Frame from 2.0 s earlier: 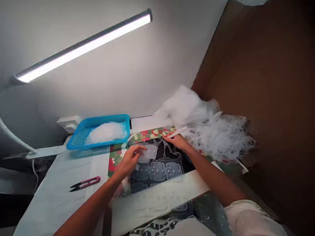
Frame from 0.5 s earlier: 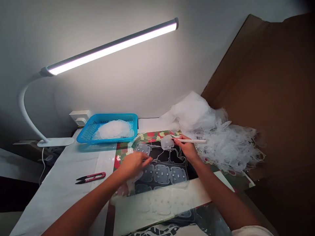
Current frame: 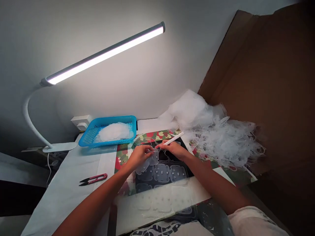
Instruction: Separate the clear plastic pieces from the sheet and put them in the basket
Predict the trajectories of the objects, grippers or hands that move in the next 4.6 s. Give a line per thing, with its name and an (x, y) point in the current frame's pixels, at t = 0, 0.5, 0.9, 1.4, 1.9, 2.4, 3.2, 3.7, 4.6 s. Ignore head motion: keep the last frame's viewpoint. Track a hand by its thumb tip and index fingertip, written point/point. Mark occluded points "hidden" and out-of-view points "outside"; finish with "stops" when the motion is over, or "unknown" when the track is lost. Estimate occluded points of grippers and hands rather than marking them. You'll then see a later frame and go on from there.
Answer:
white pen-like craft knife: (173, 139) (171, 138) (155, 153) (153, 157) (157, 155) (166, 151) (166, 135) (167, 129) (175, 135)
clear die-cut plastic sheet: (161, 177) (160, 177) (154, 179) (153, 182) (154, 180) (156, 179) (160, 179) (162, 175) (171, 168)
bunch of clear plastic pieces: (146, 163) (143, 159) hidden hidden hidden (130, 162) (133, 168) (110, 129) (114, 131)
left hand: (154, 153)/(154, 153) (145, 151)/(145, 154) (133, 169)/(139, 163) (133, 171)/(140, 163) (131, 173)/(139, 163) (142, 146)/(143, 158) (137, 157)/(137, 159) (112, 116)/(110, 120) (154, 158)/(158, 149)
right hand: (159, 146)/(165, 148) (161, 142)/(166, 145) (144, 158)/(148, 160) (143, 161)/(146, 163) (147, 151)/(148, 154) (150, 154)/(154, 157) (155, 140)/(159, 142) (160, 133)/(162, 135) (173, 130)/(175, 129)

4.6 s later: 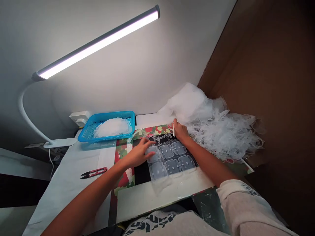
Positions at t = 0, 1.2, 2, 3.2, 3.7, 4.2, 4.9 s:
white pen-like craft knife: (174, 130) (191, 152) (191, 157) (191, 135) (197, 133) (178, 151) (192, 138)
clear die-cut plastic sheet: (170, 161) (160, 156) (159, 156) (159, 154) (159, 158) (157, 155) (159, 154)
bunch of clear plastic pieces: hidden hidden hidden (174, 151) (155, 149) hidden hidden
left hand: (153, 152)/(156, 143) (172, 171)/(176, 158) (171, 171)/(175, 159) (174, 147)/(173, 147) (154, 145)/(155, 144) (161, 168)/(163, 156) (159, 171)/(163, 159)
right hand: (172, 125)/(174, 123) (179, 154)/(181, 156) (177, 157)/(178, 159) (178, 141)/(183, 143) (183, 136)/(187, 139) (165, 154)/(168, 156) (179, 137)/(180, 141)

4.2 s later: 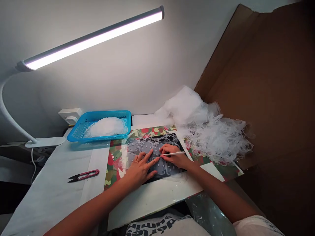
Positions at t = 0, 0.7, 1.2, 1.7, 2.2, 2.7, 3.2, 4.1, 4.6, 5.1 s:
white pen-like craft knife: (174, 153) (188, 140) (184, 142) (179, 136) (168, 147) (156, 153) (181, 136) (164, 137) (172, 137) (168, 163)
bunch of clear plastic pieces: hidden hidden (158, 152) (158, 153) (135, 169) hidden hidden (143, 157) (135, 150) (111, 118)
left hand: (157, 171)/(159, 159) (155, 174)/(158, 161) (163, 147)/(162, 151) (160, 150)/(161, 153) (135, 159)/(137, 159) (132, 166)/(143, 155) (130, 168)/(143, 157) (146, 156)/(147, 156) (136, 144)/(139, 141) (114, 125)/(114, 120)
right hand: (161, 156)/(164, 158) (175, 139)/(176, 143) (167, 145)/(171, 148) (167, 140)/(171, 143) (156, 149)/(159, 152) (147, 154)/(150, 156) (169, 135)/(169, 138) (150, 146)/(156, 147) (158, 139)/(161, 141) (162, 155)/(163, 157)

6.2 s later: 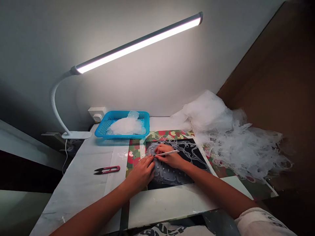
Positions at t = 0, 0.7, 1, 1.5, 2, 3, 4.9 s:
white pen-like craft knife: (167, 153) (199, 132) (183, 148) (179, 138) (168, 126) (210, 182) (211, 150)
clear die-cut plastic sheet: (168, 168) (176, 164) (172, 166) (172, 166) (167, 161) (170, 157) (170, 151)
bunch of clear plastic pieces: hidden (174, 137) (160, 148) (159, 151) (145, 148) hidden (184, 163)
left hand: (153, 169)/(157, 164) (155, 162)/(154, 163) (161, 137)/(164, 147) (161, 148)/(157, 148) (144, 145)/(142, 146) (165, 182)/(185, 177) (184, 161)/(182, 163)
right hand: (157, 156)/(159, 158) (183, 130)/(187, 134) (167, 149)/(170, 153) (163, 142)/(168, 145) (154, 130)/(159, 131) (192, 179)/(194, 181) (197, 152)/(202, 157)

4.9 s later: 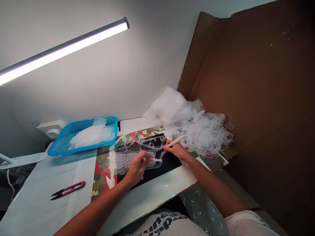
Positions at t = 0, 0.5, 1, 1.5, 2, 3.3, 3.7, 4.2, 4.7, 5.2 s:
white pen-like craft knife: (175, 142) (165, 162) (163, 166) (179, 140) (167, 157) (168, 140) (163, 158) (155, 154) (149, 159) (160, 149)
bunch of clear plastic pieces: (150, 160) hidden hidden hidden (136, 165) (130, 168) (99, 133) (95, 136) hidden hidden
left hand: (149, 158)/(149, 161) (144, 179)/(148, 169) (140, 181)/(146, 170) (138, 184)/(147, 170) (149, 154)/(149, 159) (129, 163)/(123, 167) (103, 130)/(102, 133) (131, 168)/(132, 158) (132, 179)/(137, 167) (131, 180)/(137, 167)
right hand: (164, 147)/(169, 149) (153, 164)/(156, 167) (152, 168)/(154, 170) (165, 141)/(168, 146) (154, 158)/(157, 161) (154, 143)/(158, 146) (150, 155)/(153, 159) (143, 157)/(146, 161) (139, 164)/(141, 166) (149, 147)/(149, 150)

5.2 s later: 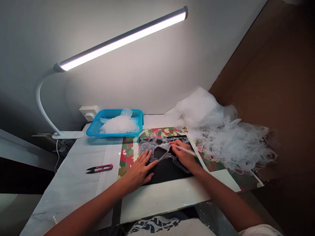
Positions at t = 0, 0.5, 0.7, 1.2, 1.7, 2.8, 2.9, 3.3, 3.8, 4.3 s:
white pen-like craft knife: (185, 150) (184, 161) (184, 143) (179, 139) (175, 145) (181, 141) (167, 154) (160, 168) (186, 153) (180, 146)
clear die-cut plastic sheet: (158, 147) (168, 146) (168, 152) (167, 151) (159, 147) (160, 149) (162, 146) (164, 148) (163, 148) (168, 145)
bunch of clear plastic pieces: (165, 146) (159, 150) (159, 155) (159, 158) hidden hidden hidden hidden (141, 164) (154, 162)
left hand: (151, 173)/(158, 162) (160, 141)/(160, 151) (165, 152)/(160, 151) (163, 153)/(158, 153) (145, 164)/(149, 156) (144, 168)/(150, 159) (143, 168)/(150, 159) (143, 168)/(149, 159) (149, 145)/(153, 157) (161, 159)/(160, 150)
right hand: (174, 146)/(172, 148) (167, 156)/(170, 160) (168, 147)/(172, 150) (167, 144)/(172, 147) (161, 148)/(164, 151) (166, 142)/(167, 146) (158, 152)/(160, 155) (153, 155)/(152, 156) (166, 150)/(167, 154) (164, 151)/(168, 153)

